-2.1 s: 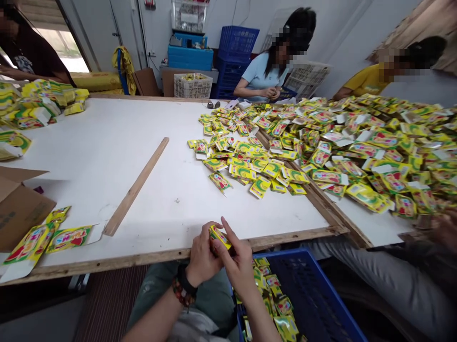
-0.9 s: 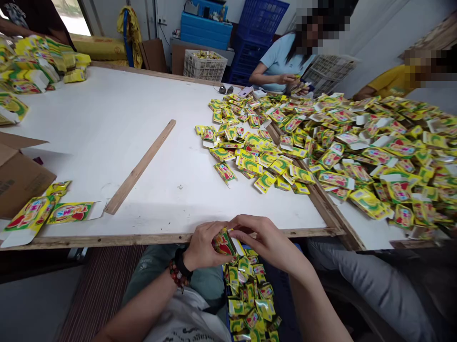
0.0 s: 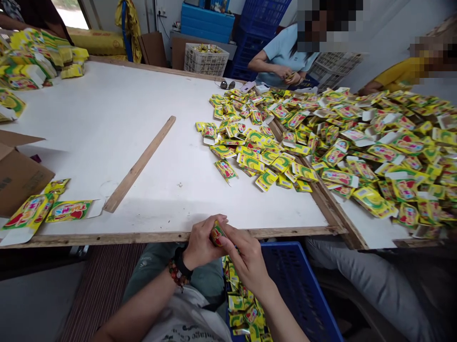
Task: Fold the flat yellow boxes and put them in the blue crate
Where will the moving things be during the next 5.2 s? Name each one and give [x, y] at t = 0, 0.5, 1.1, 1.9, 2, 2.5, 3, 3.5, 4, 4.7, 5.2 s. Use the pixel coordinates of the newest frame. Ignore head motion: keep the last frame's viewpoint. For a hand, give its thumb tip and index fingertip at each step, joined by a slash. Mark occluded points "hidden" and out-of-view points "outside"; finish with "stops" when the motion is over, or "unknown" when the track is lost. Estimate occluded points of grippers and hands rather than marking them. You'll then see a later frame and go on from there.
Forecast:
small yellow box: [218, 233] [218, 227] [280, 288] hidden hidden hidden hidden hidden hidden hidden hidden
small yellow box: [266, 180] [266, 180] [266, 180] [224, 225] [225, 231] [227, 237] [224, 234] hidden hidden hidden hidden
small yellow box: [226, 170] [226, 170] [226, 170] [226, 170] [226, 170] [226, 170] [226, 170] [226, 170] [218, 177] [222, 232] [221, 230]
left hand: [228, 241]/[227, 219] [224, 237]/[228, 219] [227, 233]/[228, 219] [231, 232]/[219, 204] [229, 235]/[220, 211] [231, 242]/[230, 225] [230, 241]/[225, 223] [235, 241]/[232, 224] [209, 211]/[223, 190] [226, 238]/[222, 216] [227, 238]/[220, 212]
right hand: [220, 238]/[213, 220] [220, 236]/[220, 219] [268, 235]/[269, 227] [237, 222]/[228, 202] [230, 223]/[226, 204] [231, 230]/[224, 214] [226, 232]/[221, 215] [258, 242]/[258, 230] [223, 191]/[227, 178] [226, 229]/[221, 213] [224, 226]/[217, 213]

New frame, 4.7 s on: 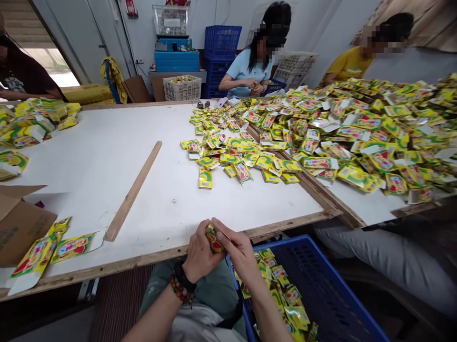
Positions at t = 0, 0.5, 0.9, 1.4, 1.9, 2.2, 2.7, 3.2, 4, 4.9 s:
small yellow box: [214, 237] [213, 236] [243, 265] hidden hidden hidden hidden hidden hidden hidden
small yellow box: [206, 178] [206, 178] [206, 178] [202, 177] [214, 233] [208, 242] [132, 221] [133, 237] [129, 242] [88, 205]
left hand: [222, 243]/[213, 223] [222, 243]/[212, 219] [230, 253]/[221, 225] [184, 222]/[182, 210] [224, 240]/[205, 214] [221, 249]/[199, 227] [155, 220]/[117, 208] [137, 241]/[133, 220] [76, 255]/[71, 237] [84, 244]/[69, 226]
right hand: [215, 233]/[209, 220] [213, 231]/[206, 220] [243, 246]/[236, 239] [196, 185]/[204, 176] [219, 233]/[212, 213] [214, 247]/[213, 218] [228, 222]/[223, 211] [173, 240]/[170, 233] [129, 254]/[125, 238] [229, 171]/[238, 159]

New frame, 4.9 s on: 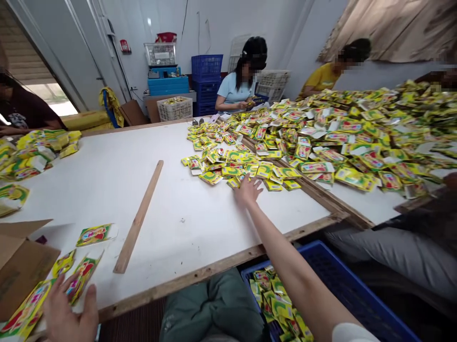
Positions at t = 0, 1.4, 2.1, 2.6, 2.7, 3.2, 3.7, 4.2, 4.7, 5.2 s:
small yellow box: [246, 184] [224, 259] [287, 279] [242, 226] stops
small yellow box: [233, 182] hidden [215, 312] [231, 304] [254, 298] [246, 276] [233, 272] [230, 268] [231, 262] [225, 266]
left hand: [95, 283]/[79, 264] [232, 262]/[218, 235] [233, 272]/[220, 242] [227, 293]/[230, 286] [258, 328]/[253, 293] [259, 289]/[244, 259] [237, 277]/[222, 254] [240, 273]/[225, 247] [239, 271]/[226, 249] [236, 272]/[225, 250]
right hand: [234, 186]/[241, 174] [224, 254]/[218, 240] [273, 279]/[266, 263] [229, 276]/[231, 281] [257, 286]/[258, 297] [258, 274]/[246, 270] [226, 267]/[228, 255] [229, 262]/[222, 246] [224, 270]/[222, 239] [221, 277]/[220, 240]

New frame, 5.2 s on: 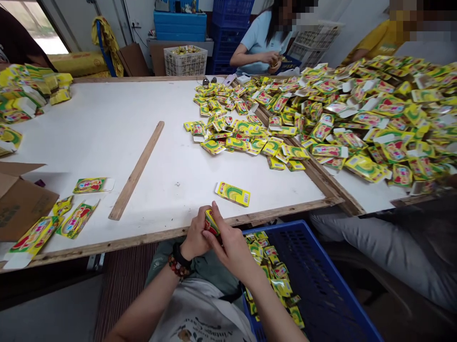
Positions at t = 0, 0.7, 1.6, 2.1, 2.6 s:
small yellow box: [233, 194] [233, 194] [230, 191] [218, 212] [220, 217]
left hand: [221, 230]/[215, 212] [222, 249]/[220, 222] [219, 220]/[219, 218] [225, 220]/[209, 193] [230, 227]/[217, 199]
right hand: [206, 232]/[211, 202] [207, 242]/[199, 216] [232, 203]/[236, 182] [223, 209]/[208, 205] [222, 209]/[217, 199]

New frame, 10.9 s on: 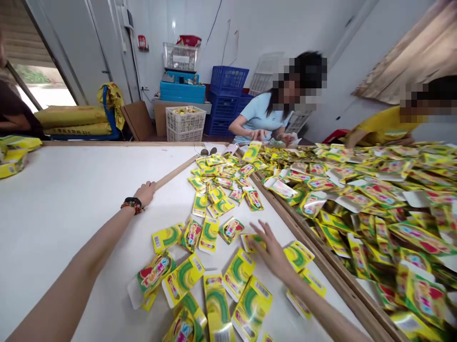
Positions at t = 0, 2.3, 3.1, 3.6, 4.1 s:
wooden stick: [168, 178] [152, 180] [154, 242] [121, 304] outside
pile of flat yellow boxes: [218, 242] hidden [211, 311] outside outside
left hand: [154, 191]/[155, 187] [119, 219]/[119, 211] [119, 267]/[130, 249] [103, 297]/[115, 274] outside/[72, 310]

